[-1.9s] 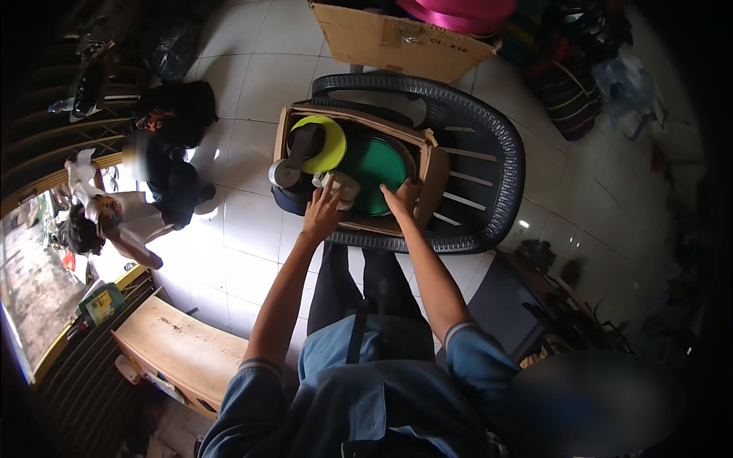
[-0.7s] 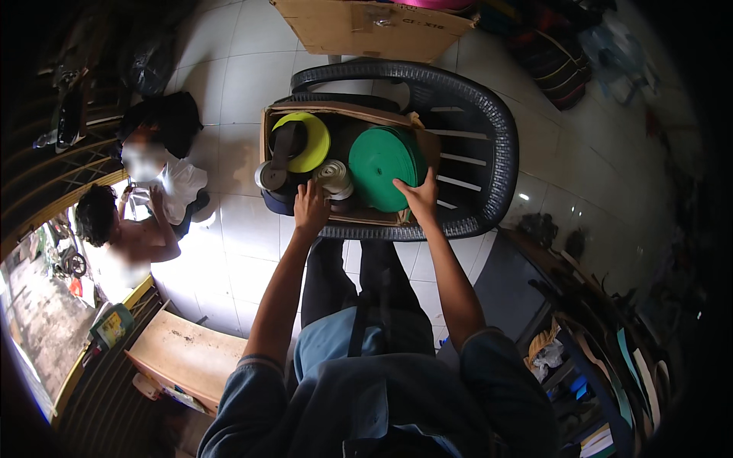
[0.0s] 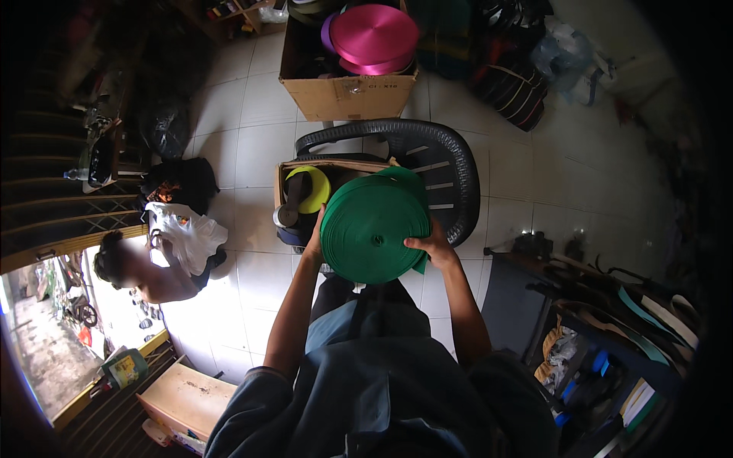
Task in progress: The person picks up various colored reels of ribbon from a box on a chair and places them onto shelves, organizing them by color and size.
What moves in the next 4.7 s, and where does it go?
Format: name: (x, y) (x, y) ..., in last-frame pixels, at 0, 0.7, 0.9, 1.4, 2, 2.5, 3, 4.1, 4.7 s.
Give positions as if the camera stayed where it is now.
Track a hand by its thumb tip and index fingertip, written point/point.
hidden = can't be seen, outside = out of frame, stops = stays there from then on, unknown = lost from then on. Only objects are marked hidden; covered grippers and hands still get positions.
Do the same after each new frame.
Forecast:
large green webbing roll: (374, 228) (339, 278) (331, 297) (347, 328) outside (401, 454) (453, 456) outside outside
left hand: (321, 204)/(347, 204) (296, 293)/(280, 258) (291, 317)/(271, 280) (315, 374)/(301, 334) outside outside outside (444, 456)/(450, 450) outside
right hand: (406, 243)/(407, 207) (372, 291)/(384, 255) (363, 311)/(375, 276) (416, 324)/(402, 291) (456, 357)/(450, 340) (479, 419)/(460, 415) (486, 454)/(504, 423) outside outside

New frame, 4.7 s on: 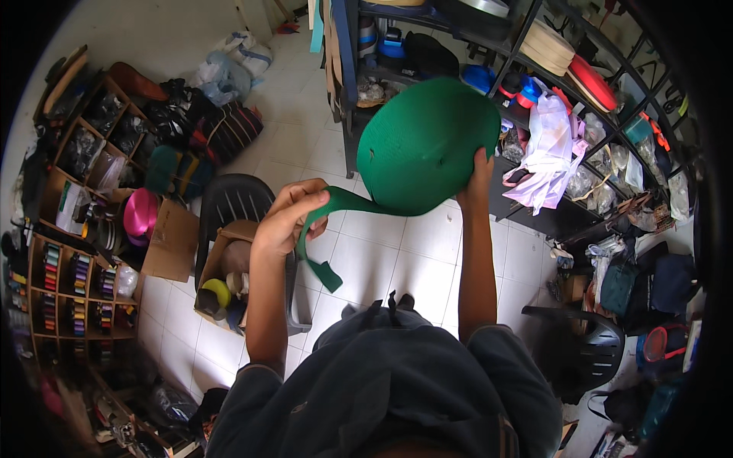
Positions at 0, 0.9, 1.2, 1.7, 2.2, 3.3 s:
large green webbing roll: (428, 147) (471, 186) (472, 192) (483, 205) (474, 175) (366, 120)
left hand: (326, 193)/(323, 207) (459, 138)/(476, 131) (488, 134)/(500, 122) (511, 165)/(506, 166) (486, 157)/(491, 141) (360, 93)/(367, 74)
right hand: (481, 147)/(471, 131) (495, 183)/(479, 178) (495, 187)/(480, 181) (507, 202)/(495, 196) (489, 202)/(485, 208) (424, 107)/(407, 116)

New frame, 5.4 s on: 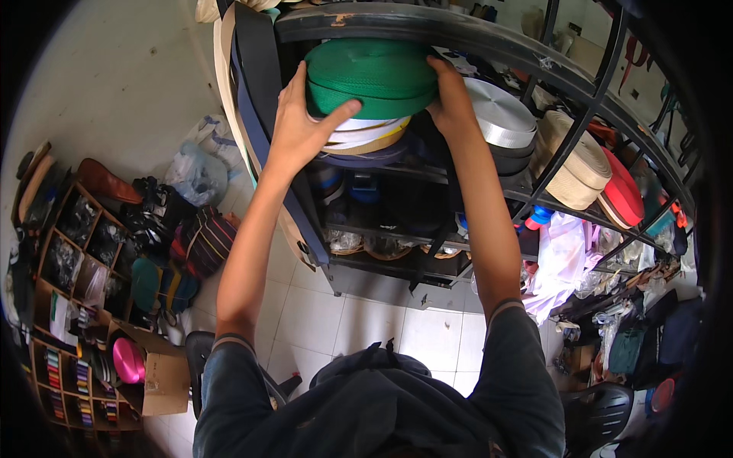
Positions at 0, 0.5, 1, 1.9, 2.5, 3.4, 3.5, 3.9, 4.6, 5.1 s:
large green webbing roll: (371, 71) (351, 64) (352, 65) (353, 66) (349, 75) stops
left hand: (359, 107)/(300, 67) (339, 91)/(309, 56) (335, 79)/(306, 52) (338, 95)/(309, 67) (328, 158)/(300, 130) (284, 428)/(245, 405) (271, 444)/(236, 426) outside (229, 444)/(215, 436) (223, 436)/(207, 433)
right hand: (430, 58)/(423, 56) (401, 45)/(404, 46) (390, 43)/(404, 40) (390, 79)/(409, 60) (378, 170)/(398, 138) (249, 394)/(240, 398) (240, 418)/(237, 422) outside (223, 433)/(226, 446) (238, 417)/(247, 419)

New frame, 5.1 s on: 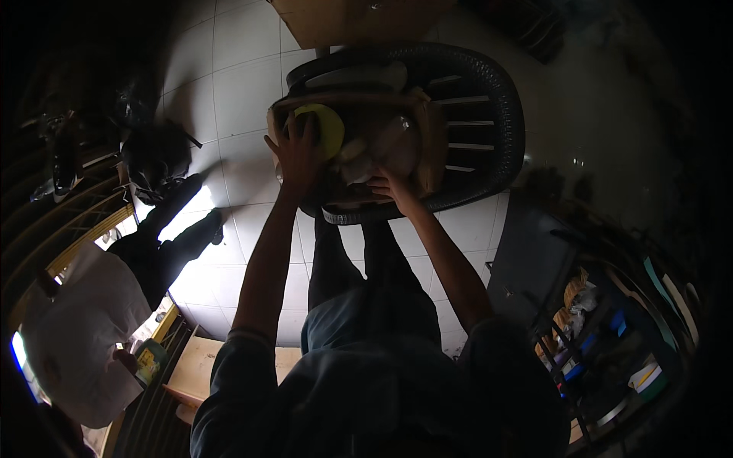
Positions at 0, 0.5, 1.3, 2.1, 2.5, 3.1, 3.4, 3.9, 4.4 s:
neon yellow tape roll: (318, 131) (318, 131) (314, 133) (353, 142) (353, 163) (355, 182) (359, 169) (351, 177) (351, 180)
small dark brown webbing roll: (302, 127) (306, 149) (327, 182) hidden hidden hidden hidden hidden hidden
left hand: (323, 147)/(310, 122) (325, 156)/(325, 128) (346, 179)/(343, 163) (314, 155)/(306, 147) (344, 158)/(341, 151) (345, 206)/(361, 192) (318, 189)/(309, 166) (327, 176)/(337, 174) (337, 184)/(333, 171)
right hand: (379, 164)/(372, 168) (340, 117)/(343, 116) (327, 133)/(345, 121) (378, 145)/(383, 135) (376, 164)/(374, 153) (408, 155)/(375, 156) (394, 162)/(384, 154) (377, 161)/(369, 156) (389, 161)/(374, 155)

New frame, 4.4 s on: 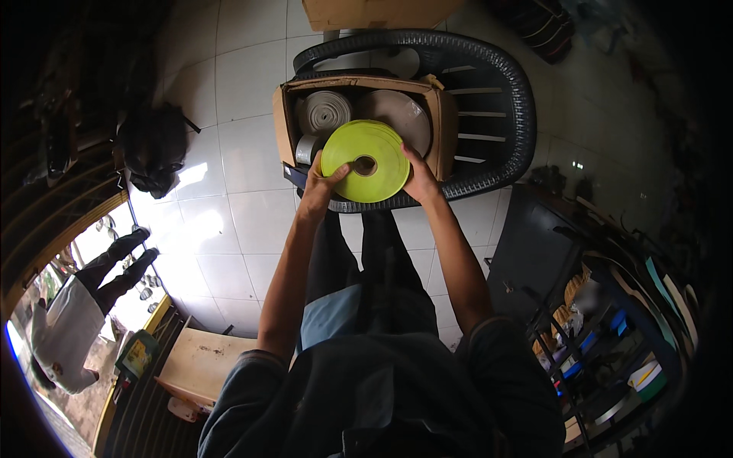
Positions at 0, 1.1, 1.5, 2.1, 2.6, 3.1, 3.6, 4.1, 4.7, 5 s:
neon yellow tape roll: (365, 161) (369, 174) (372, 172) (354, 168) (383, 180) (420, 270) (459, 363) (473, 400) (482, 406) (497, 405)
left hand: (349, 166)/(343, 153) (360, 171)/(357, 159) (362, 170)/(359, 155) (344, 166)/(340, 158) (365, 169)/(364, 155) (397, 258)/(404, 233) (453, 355)/(467, 339) (459, 390)/(465, 402) (489, 400)/(495, 391) (505, 397)/(510, 391)
right hand: (403, 145)/(387, 139) (386, 171)/(383, 160) (395, 165)/(387, 159) (403, 130)/(394, 137) (407, 178)/(407, 159) (437, 274)/(446, 243) (457, 367)/(470, 350) (467, 400)/(474, 386) (471, 409)/(478, 400) (486, 409)/(491, 401)

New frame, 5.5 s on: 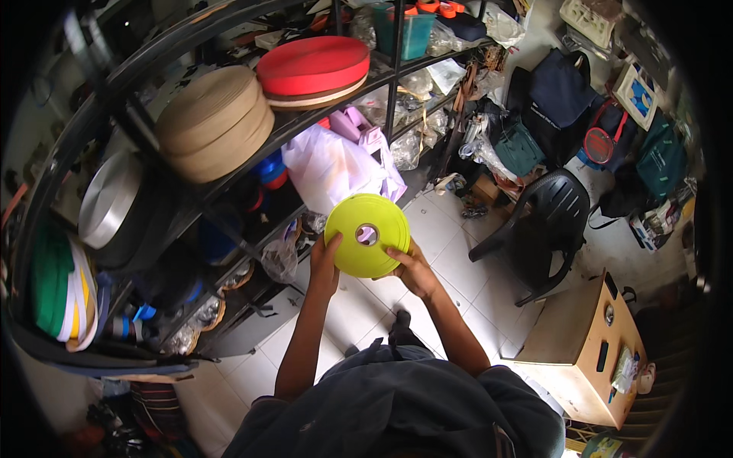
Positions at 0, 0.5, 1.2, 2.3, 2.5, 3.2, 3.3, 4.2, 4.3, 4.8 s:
neon yellow tape roll: (366, 235) (450, 43) (414, 6) (411, 8) stops
left hand: (339, 236)/(342, 225) (386, 133)/(397, 129) (407, 143)/(415, 142) (418, 155)/(425, 154) (415, 157)/(420, 155) (318, 275)/(335, 282) (313, 297)/(325, 299) (305, 230)/(309, 224) (337, 169)/(335, 160) (396, 68)/(398, 64)
right hand: (390, 248)/(385, 230) (472, 53)/(461, 47) outside (419, 3)/(424, 28) (421, 6)/(422, 31) (399, 102)/(394, 109) (392, 120)/(387, 125) (415, 91)/(409, 94) (426, 71)/(420, 70) (418, 14)/outside

